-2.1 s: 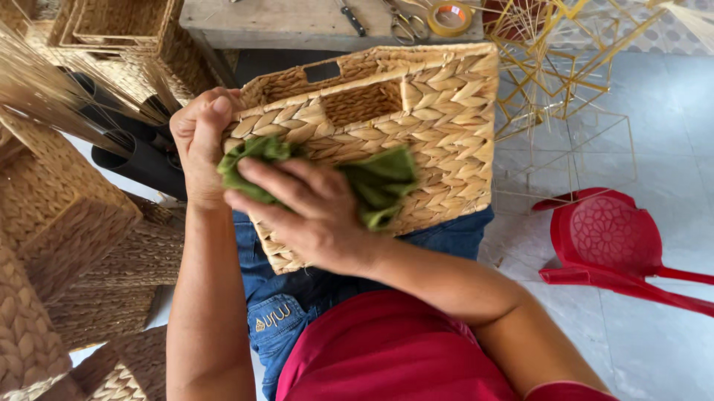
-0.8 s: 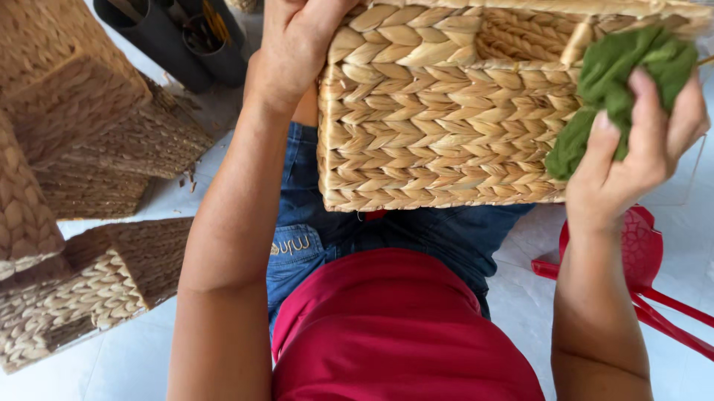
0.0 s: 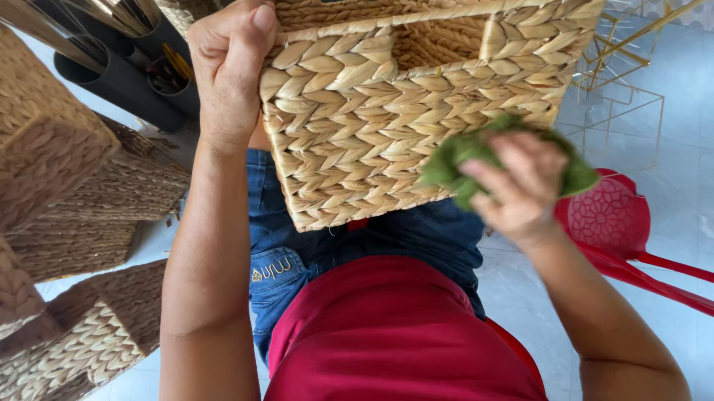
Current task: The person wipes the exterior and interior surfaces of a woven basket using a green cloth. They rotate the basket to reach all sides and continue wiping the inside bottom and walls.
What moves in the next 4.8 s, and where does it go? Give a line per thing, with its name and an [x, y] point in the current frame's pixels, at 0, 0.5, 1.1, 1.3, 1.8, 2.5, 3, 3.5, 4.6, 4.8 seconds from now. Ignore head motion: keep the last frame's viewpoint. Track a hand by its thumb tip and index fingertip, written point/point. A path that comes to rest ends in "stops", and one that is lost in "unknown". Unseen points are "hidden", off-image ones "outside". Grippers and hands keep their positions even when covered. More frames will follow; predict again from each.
rectangular woven basket: [413, 100] [406, 92] [399, 95] [417, 91] [418, 85] [408, 81] [418, 85] [410, 87] [397, 98] [394, 99]
green cloth: [502, 164] [336, 173] [524, 61] [467, 106] [509, 61] [302, 123] [555, 63] [345, 170] [424, 178] [516, 140]
left hand: [263, 18]/[260, 67] [230, 15]/[246, 61] [248, 10]/[248, 60] [245, 4]/[257, 59] outside/[274, 49] outside/[259, 42] outside/[286, 45] outside/[273, 41] [210, 2]/[249, 70] [213, 0]/[250, 66]
right hand: [463, 177]/[469, 154] [293, 214]/[276, 183] [506, 79]/[525, 45] [367, 104]/[366, 65] [480, 63]/[470, 36] [260, 168]/[229, 150] [532, 87]/[533, 59] [298, 224]/[278, 217] [374, 204]/[369, 188] [493, 155]/[496, 131]

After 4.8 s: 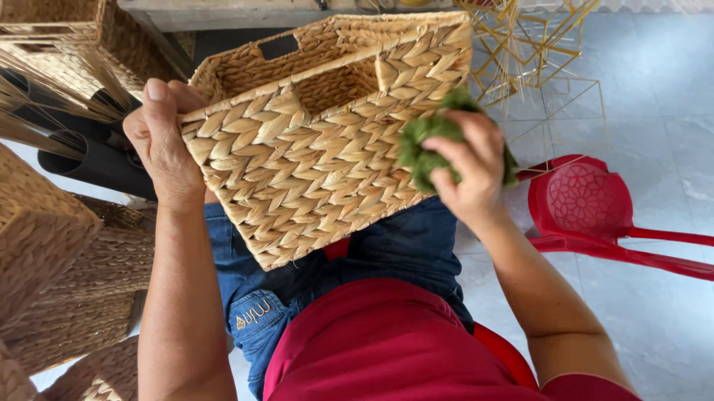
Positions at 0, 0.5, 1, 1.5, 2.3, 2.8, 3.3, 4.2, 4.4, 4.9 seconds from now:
rectangular woven basket: [335, 134] [333, 131] [347, 118] [351, 117] [340, 134] [346, 135] [338, 133] [344, 125] [356, 122] [346, 121]
green cloth: [452, 147] [378, 123] [408, 120] [377, 123] [310, 223] [413, 171] [306, 226] [398, 109] [446, 91] [272, 177]
left hand: [152, 86]/[199, 131] [147, 82]/[197, 128] [182, 73]/[224, 103] [196, 74]/[232, 104] [159, 94]/[207, 134] [165, 86]/[208, 130] [157, 93]/[206, 138] [170, 89]/[219, 120] [187, 84]/[227, 113] [181, 79]/[217, 117]
right hand: [437, 164]/[430, 143] [342, 140]/[327, 111] [360, 145]/[350, 120] [369, 137]/[349, 118] [298, 257]/[290, 250] [381, 205]/[373, 185] [294, 253]/[288, 245] [398, 113]/[384, 98] [449, 103]/[437, 73] [265, 225]/[229, 226]

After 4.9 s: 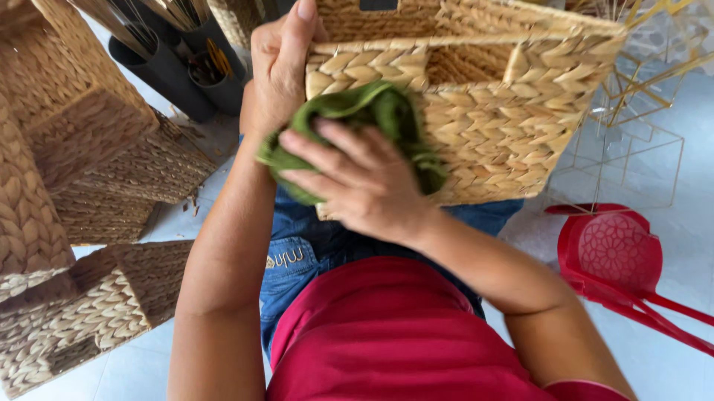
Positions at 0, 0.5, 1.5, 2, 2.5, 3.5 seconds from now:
rectangular woven basket: [446, 102] [455, 112] [409, 104] [321, 88] [379, 90] [394, 109]
green cloth: [351, 136] [529, 141] [509, 169] [490, 198] [584, 165] [286, 111]
left hand: [304, 8]/[319, 59] [319, 16]/[333, 46] [536, 38]/[511, 12] outside outside [221, 11]/[241, 45]
right hand: [327, 181]/[299, 170] [490, 167]/[484, 158] [514, 188]/[520, 178] [522, 206]/[530, 185] [613, 172]/[609, 138] [277, 139]/[256, 119]

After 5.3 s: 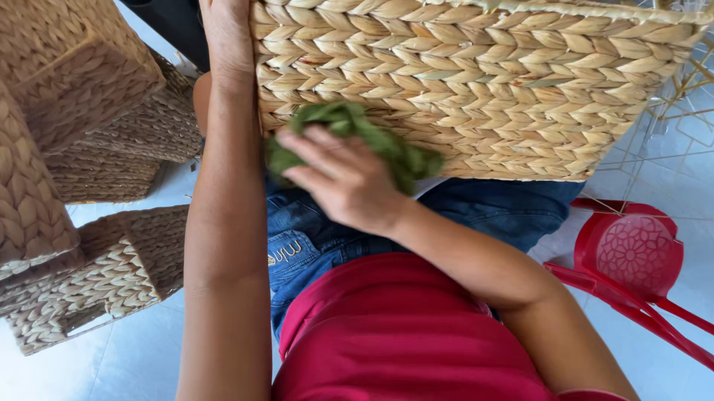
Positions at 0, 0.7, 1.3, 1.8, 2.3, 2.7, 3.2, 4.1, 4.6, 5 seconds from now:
rectangular woven basket: [457, 84] [442, 86] [417, 90] [427, 85] [430, 84] [437, 84] [449, 82] [421, 82] [428, 81] [420, 77]
green cloth: [348, 147] [525, 153] [462, 131] [687, 100] [490, 75] [418, 72] [520, 99] [544, 130] [362, 160] [572, 123]
left hand: outside outside outside/[230, 20] outside/[248, 11] outside/[248, 7] outside/[252, 7] outside outside outside outside
right hand: [303, 177]/[293, 168] [488, 174]/[492, 150] [447, 133]/[446, 146] [699, 91]/outside [456, 71]/[449, 39] [393, 78]/[386, 81] [480, 103]/[480, 94] [498, 151]/[511, 139] [330, 175]/[316, 171] [576, 124]/[583, 106]

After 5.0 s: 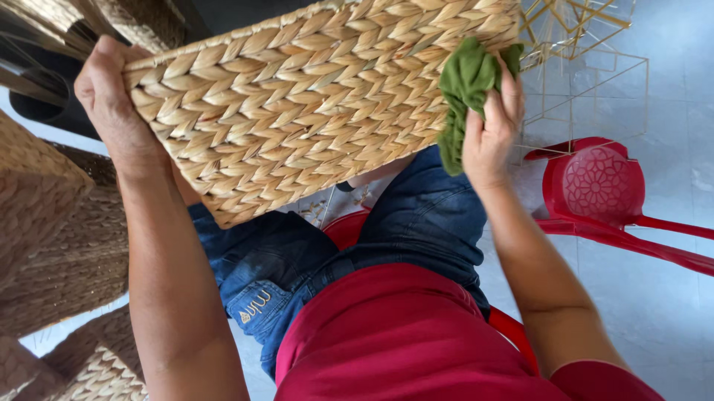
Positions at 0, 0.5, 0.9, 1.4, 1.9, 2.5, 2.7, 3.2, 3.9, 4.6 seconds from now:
rectangular woven basket: [324, 100] [319, 88] [298, 87] [349, 96] [332, 67] [322, 61] [323, 63] [318, 56] [317, 59] [320, 78]
green cloth: [471, 95] [270, 147] [503, 50] [525, 79] [518, 33] [319, 18] [218, 58] outside outside [321, 115]
left hand: [95, 53]/[142, 85] [73, 52]/[111, 89] [54, 28]/[121, 43] [176, 108]/[206, 110] [51, 94]/[96, 32] [154, 80]/[140, 45] [155, 81]/[148, 53] [158, 79]/[144, 44] [164, 72]/[150, 43] [152, 77]/[145, 48]
right hand: [474, 95]/[474, 77] [251, 162]/[217, 152] [510, 36]/[523, 13] [529, 46]/[505, 23] outside [265, 39]/[274, 34] [212, 82]/[165, 67] [437, 18]/outside [432, 21]/outside [307, 141]/[288, 135]

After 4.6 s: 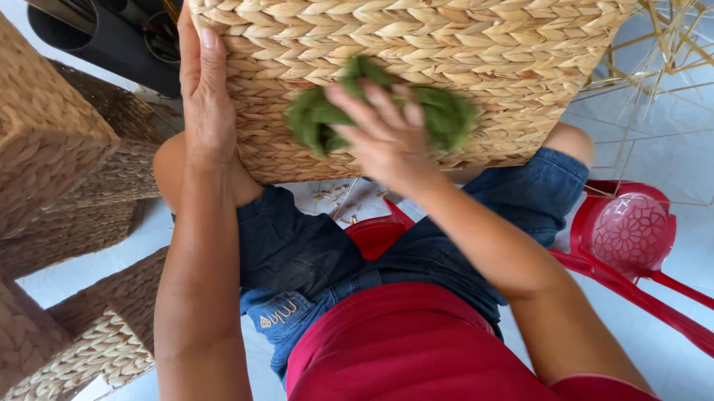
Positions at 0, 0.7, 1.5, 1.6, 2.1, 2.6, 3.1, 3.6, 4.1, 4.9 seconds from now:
rectangular woven basket: [396, 76] [391, 90] [367, 73] [368, 67] [358, 52] [360, 50] [355, 48] [367, 50] [419, 33] [425, 44]
green cloth: [379, 109] [307, 153] [348, 158] [320, 149] [551, 82] [448, 20] [529, 1] outside outside [394, 26]
left hand: [208, 40]/outside [197, 32]/outside [193, 37]/outside [192, 39]/outside [199, 41]/[189, 1] [194, 39]/outside [196, 41]/outside [203, 44]/[187, 2] [216, 41]/outside [194, 32]/outside
right hand: [357, 134]/[338, 125] [279, 193]/[262, 180] [326, 179]/[308, 162] [288, 177]/[276, 169] [528, 92]/[537, 68] [423, 19]/outside outside outside [255, 13]/outside [351, 59]/[354, 36]

